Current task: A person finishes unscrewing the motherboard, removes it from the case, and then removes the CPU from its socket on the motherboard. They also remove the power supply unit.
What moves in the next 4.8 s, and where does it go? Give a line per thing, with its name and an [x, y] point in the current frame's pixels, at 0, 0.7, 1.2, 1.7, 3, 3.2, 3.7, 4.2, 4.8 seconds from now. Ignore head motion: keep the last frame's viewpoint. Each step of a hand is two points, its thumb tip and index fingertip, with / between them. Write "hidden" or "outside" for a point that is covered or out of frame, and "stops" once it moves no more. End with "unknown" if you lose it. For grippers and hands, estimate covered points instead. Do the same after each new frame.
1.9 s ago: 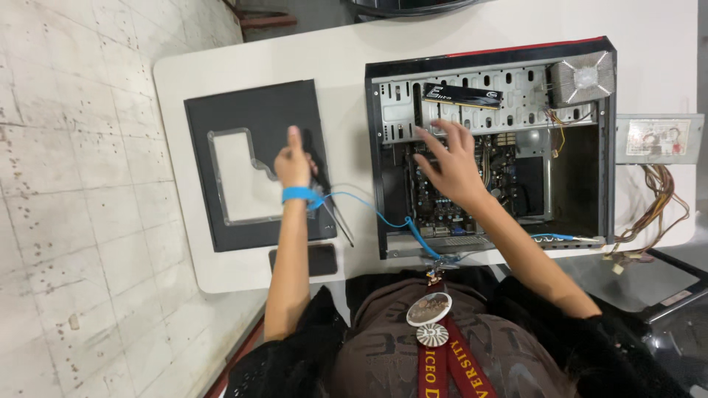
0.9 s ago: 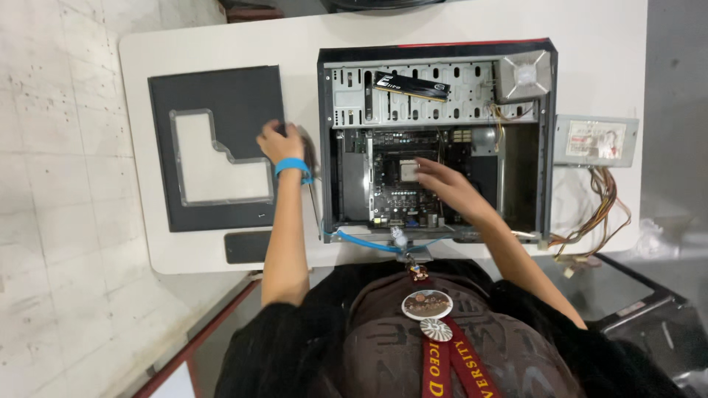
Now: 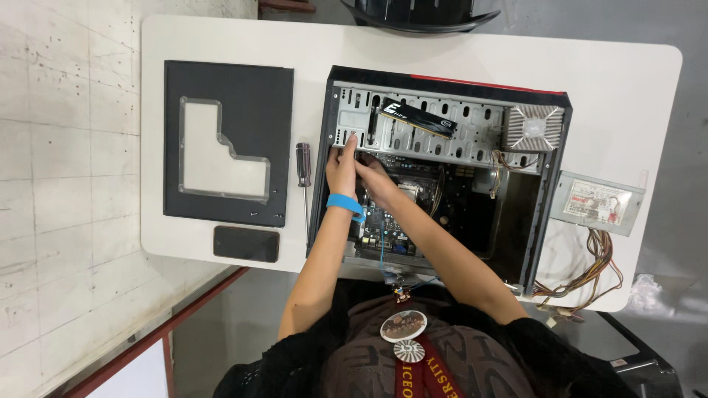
left hand: [358, 141]/[337, 151] [341, 172]/[347, 162] [308, 204]/[309, 194] [314, 221]/[310, 208] [362, 159]/[347, 146] [360, 159]/[345, 146] [359, 157]/[345, 147] [388, 220]/[355, 186] [310, 276]/[301, 254]
right hand: [340, 157]/[362, 163] [339, 158]/[357, 161] [350, 153]/[354, 168] [350, 158]/[366, 161] [462, 246]/[467, 233] [462, 246]/[466, 233] [461, 244]/[464, 232] [461, 256]/[457, 251] [595, 228]/[675, 207]

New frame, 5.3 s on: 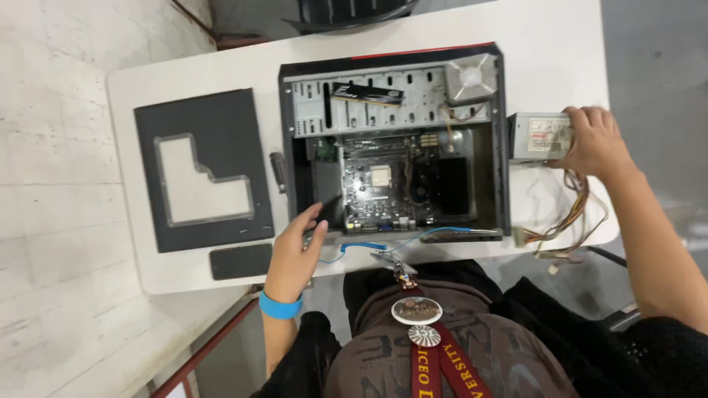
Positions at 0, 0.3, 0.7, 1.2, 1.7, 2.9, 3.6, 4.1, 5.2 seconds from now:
gray power supply unit with cables: [548, 137] [590, 140] [557, 206] [412, 223] [301, 214] [322, 198] [321, 193] [312, 193] [312, 192]
left hand: [328, 232]/[321, 210] [417, 230]/[397, 192] [566, 260]/[547, 181] [444, 267]/[381, 215] [329, 235]/[254, 218] [347, 215]/[290, 200] [341, 213]/[296, 199] [335, 214]/[298, 203] [329, 201]/[296, 185]
right hand: [547, 173]/[567, 114] [606, 183]/[640, 119] [597, 236]/[563, 167] [475, 144]/[457, 203] [402, 170]/[403, 180] [382, 172]/[390, 181] [358, 172]/[354, 178] [355, 169]/[350, 173] [359, 166]/[353, 135]

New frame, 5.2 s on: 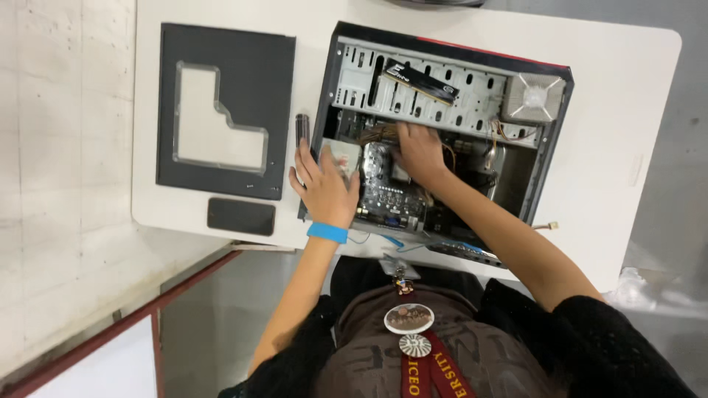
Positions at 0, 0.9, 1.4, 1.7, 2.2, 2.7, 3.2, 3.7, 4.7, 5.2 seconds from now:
gray power supply unit with cables: [338, 166] [336, 182] [337, 178] [339, 164] [337, 160] [335, 171] [348, 177] [353, 174] [364, 178] [360, 180]
left hand: [354, 181]/[327, 155] [351, 137]/[338, 140] [347, 151]/[333, 136] [358, 186]/[327, 141] [351, 183]/[326, 142] [335, 170]/[320, 141] [360, 200]/[322, 162] [372, 216]/[339, 161] [394, 216]/[380, 165] [391, 208]/[381, 161]
right hand: [393, 153]/[397, 120] [363, 131]/[370, 132] [370, 132]/[371, 127] [386, 156]/[384, 140] [409, 155]/[399, 146] [353, 165]/[372, 157] [347, 179]/[371, 162] [350, 181]/[369, 160] [377, 165]/[383, 162] [388, 144]/[372, 167]

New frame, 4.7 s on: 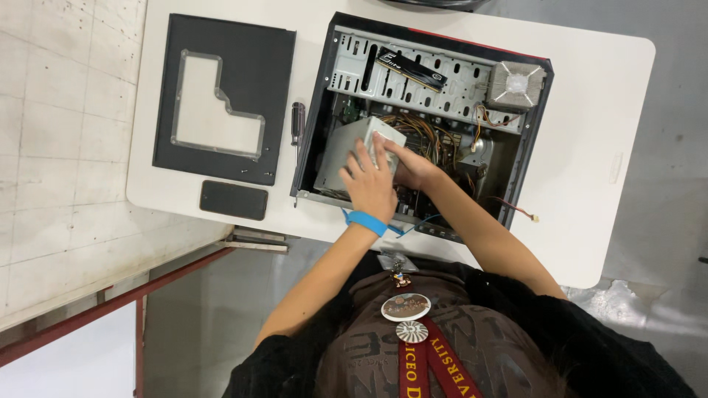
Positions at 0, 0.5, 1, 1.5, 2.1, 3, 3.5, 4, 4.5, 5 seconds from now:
gray power supply unit with cables: [361, 157] [356, 158] [356, 155] [357, 148] [355, 148] [340, 146] [345, 140] [339, 145] [328, 147] [329, 150]
left hand: [389, 196]/[376, 141] [386, 189]/[378, 139] [388, 183]/[375, 138] [374, 183]/[360, 141] [373, 181]/[358, 141] [358, 175]/[342, 137] [362, 175]/[356, 137] [354, 180]/[343, 140] [337, 197]/[341, 157] [277, 151]/[279, 144]
right hand: [373, 142]/[380, 145] [385, 119]/[369, 148] [382, 116]/[365, 142] [359, 129]/[361, 134] [358, 129]/[363, 134] [354, 116]/[349, 131] [331, 120]/[337, 136] [364, 121]/[344, 138] [344, 132]/[363, 135] [369, 136]/[376, 112]

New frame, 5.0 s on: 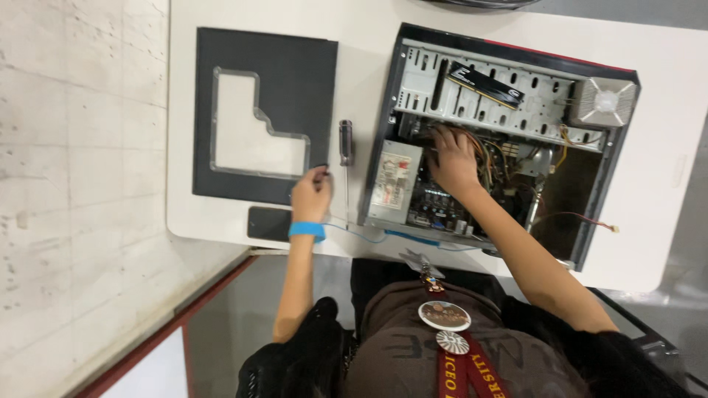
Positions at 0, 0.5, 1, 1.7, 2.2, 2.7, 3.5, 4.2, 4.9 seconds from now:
screwdriver with dark translucent handle: [346, 166] [341, 179] [292, 134] [394, 76] [416, 78] [422, 67] [417, 63] [413, 55] [412, 65]
left hand: [328, 181]/[328, 171] [354, 151]/[334, 145] [203, 116]/[233, 149] [354, 43]/[356, 79] [398, 54]/[387, 89] [425, 63]/[406, 58] [409, 65]/[409, 46] [408, 20]/[362, 27] [405, 54]/[364, 39]
right hand: [427, 160]/[433, 134] [426, 167]/[426, 153] [411, 168]/[413, 148] [398, 153]/[421, 145] [396, 122]/[413, 135] [410, 129]/[401, 138] [405, 133]/[409, 141] [416, 117]/[406, 135] [416, 117]/[421, 138]

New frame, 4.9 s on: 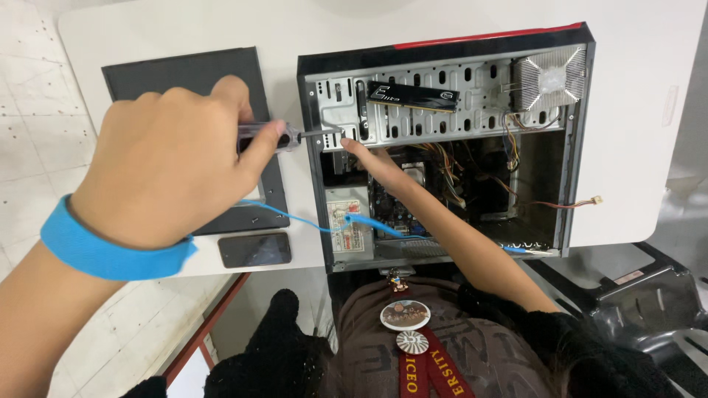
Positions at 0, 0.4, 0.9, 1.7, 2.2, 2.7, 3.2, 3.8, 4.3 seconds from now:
screwdriver with dark translucent handle: [294, 135] [287, 138] [273, 142] [272, 152] [265, 120] [195, 198] [241, 224] [211, 223] [268, 145]
left hand: [275, 135]/[226, 129] [257, 111]/[208, 136] [251, 125]/[212, 133] [245, 179]/[240, 149] [226, 108]/[213, 130] [148, 210]/[156, 231] [234, 244]/[235, 249] [205, 244]/[196, 245] [260, 164]/[238, 157]
right hand: [344, 148]/[368, 149] [343, 150]/[356, 149] [345, 151]/[353, 142] [345, 150]/[349, 143] [345, 150]/[349, 142] [348, 149]/[351, 147] [342, 137]/[369, 142] [339, 138]/[368, 142] [340, 137]/[362, 144]

